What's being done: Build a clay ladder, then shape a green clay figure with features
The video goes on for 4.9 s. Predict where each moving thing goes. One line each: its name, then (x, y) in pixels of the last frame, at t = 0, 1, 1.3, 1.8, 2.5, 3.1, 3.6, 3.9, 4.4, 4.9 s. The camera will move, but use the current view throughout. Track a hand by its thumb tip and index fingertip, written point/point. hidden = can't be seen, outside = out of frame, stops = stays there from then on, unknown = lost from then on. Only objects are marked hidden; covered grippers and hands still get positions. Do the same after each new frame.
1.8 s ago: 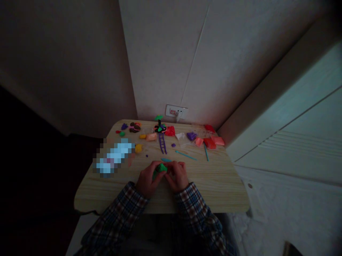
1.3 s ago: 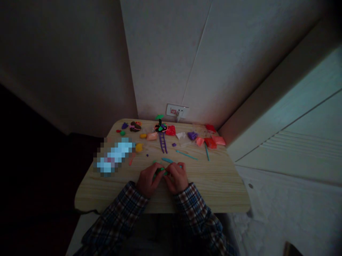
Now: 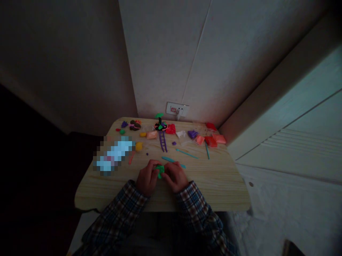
green clay lump: (161, 169) (166, 170) (165, 168) (163, 165) (168, 103) hidden hidden hidden hidden hidden
left hand: (158, 167)/(162, 165) (165, 173)/(168, 170) (166, 174)/(168, 169) (160, 167)/(163, 165) (167, 92)/(172, 99) unknown
right hand: (161, 174)/(164, 175) (169, 170)/(168, 179) (166, 170)/(168, 178) (168, 165)/(170, 178) (170, 100)/(168, 137) unknown

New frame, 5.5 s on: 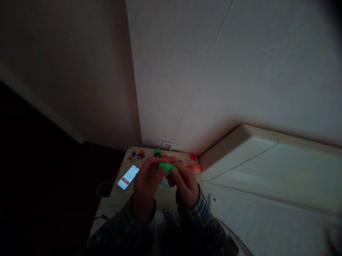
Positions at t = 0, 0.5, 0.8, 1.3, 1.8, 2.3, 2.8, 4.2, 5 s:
green clay lump: (167, 168) (168, 174) (167, 177) (171, 174) (170, 172) (173, 167) (171, 171) (167, 175) (168, 174)
right hand: (171, 170)/(164, 178) (174, 179)/(165, 194) (167, 183)/(166, 193) (167, 178)/(166, 183) (175, 172)/(167, 187) (169, 170)/(169, 180) (174, 171)/(171, 184) (172, 172)/(173, 187) (172, 172)/(171, 181)

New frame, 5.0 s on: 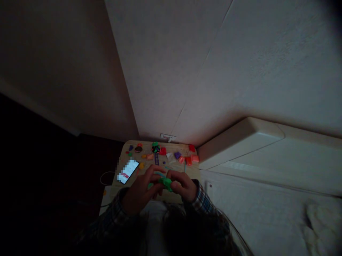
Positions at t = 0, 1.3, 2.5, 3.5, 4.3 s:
green clay lump: (166, 183) (164, 186) (168, 174) (167, 173) (166, 170)
left hand: (165, 183)/(165, 175) (167, 173)/(165, 178) (167, 169)/(164, 176) (161, 169)/(164, 167) (165, 173)/(168, 166)
right hand: (171, 185)/(169, 189) (163, 190)/(171, 196) (171, 176)/(175, 185) (171, 173)/(171, 188) (166, 176)/(165, 188)

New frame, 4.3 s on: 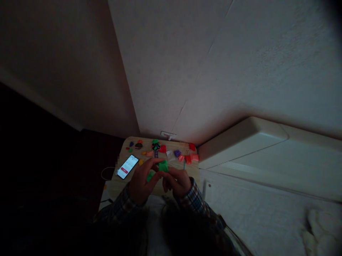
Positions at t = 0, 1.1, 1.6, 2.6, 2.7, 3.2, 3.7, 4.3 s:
green clay lump: (163, 166) (165, 169) (165, 171) (167, 173) (167, 172) (163, 168) (167, 173) (162, 174)
left hand: (162, 170)/(165, 162) (163, 168)/(161, 179) (164, 167)/(165, 180) (166, 172)/(164, 188) (163, 171)/(163, 188) (166, 170)/(163, 181) stops
right hand: (162, 172)/(161, 184) (170, 165)/(167, 180) (167, 168)/(164, 183) (167, 175)/(169, 178) (166, 173)/(169, 178) (165, 169)/(169, 178) (172, 171)/(171, 181) (160, 173)/(166, 181)

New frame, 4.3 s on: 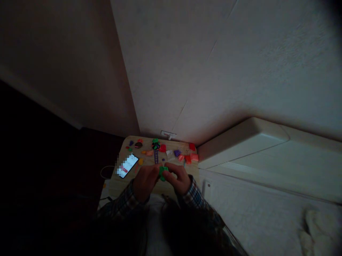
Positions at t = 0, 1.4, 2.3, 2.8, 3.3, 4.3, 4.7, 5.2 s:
green clay lump: (163, 174) (170, 178) (170, 173) (168, 169) (172, 171) (169, 172) (168, 171) (167, 157)
left hand: (159, 166)/(162, 180) (170, 175)/(165, 188) (170, 174)/(167, 182) (167, 167)/(165, 177) (167, 171)/(167, 180) (167, 168)/(166, 176) (167, 165)/(163, 174) (159, 145)/(173, 146)
right hand: (161, 172)/(167, 180) (176, 176)/(175, 184) (176, 167)/(179, 176) (175, 168)/(175, 176) (165, 174)/(172, 178) (169, 181)/(164, 186) (169, 180)/(168, 166) (172, 160)/(165, 151)

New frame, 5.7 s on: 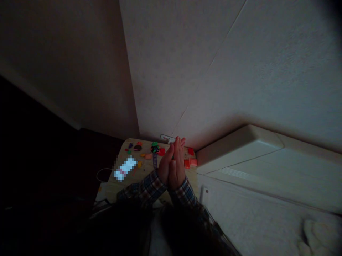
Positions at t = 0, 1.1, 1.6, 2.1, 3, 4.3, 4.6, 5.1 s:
green clay lump: hidden hidden hidden hidden (169, 157) (173, 161) (174, 163) (176, 165)
left hand: (174, 142)/(183, 137) (162, 142)/(178, 134) (157, 135)/(172, 125) (159, 131)/(173, 125) (172, 152)/(177, 152) (173, 160)/(177, 157) (172, 160)/(176, 158) (175, 162)/(181, 164)
right hand: (170, 159)/(177, 141) (168, 161)/(171, 136) (160, 165)/(167, 135) (156, 168)/(162, 132) (166, 161)/(168, 150) (171, 166)/(170, 155) (171, 167)/(171, 156) (173, 167)/(172, 158)

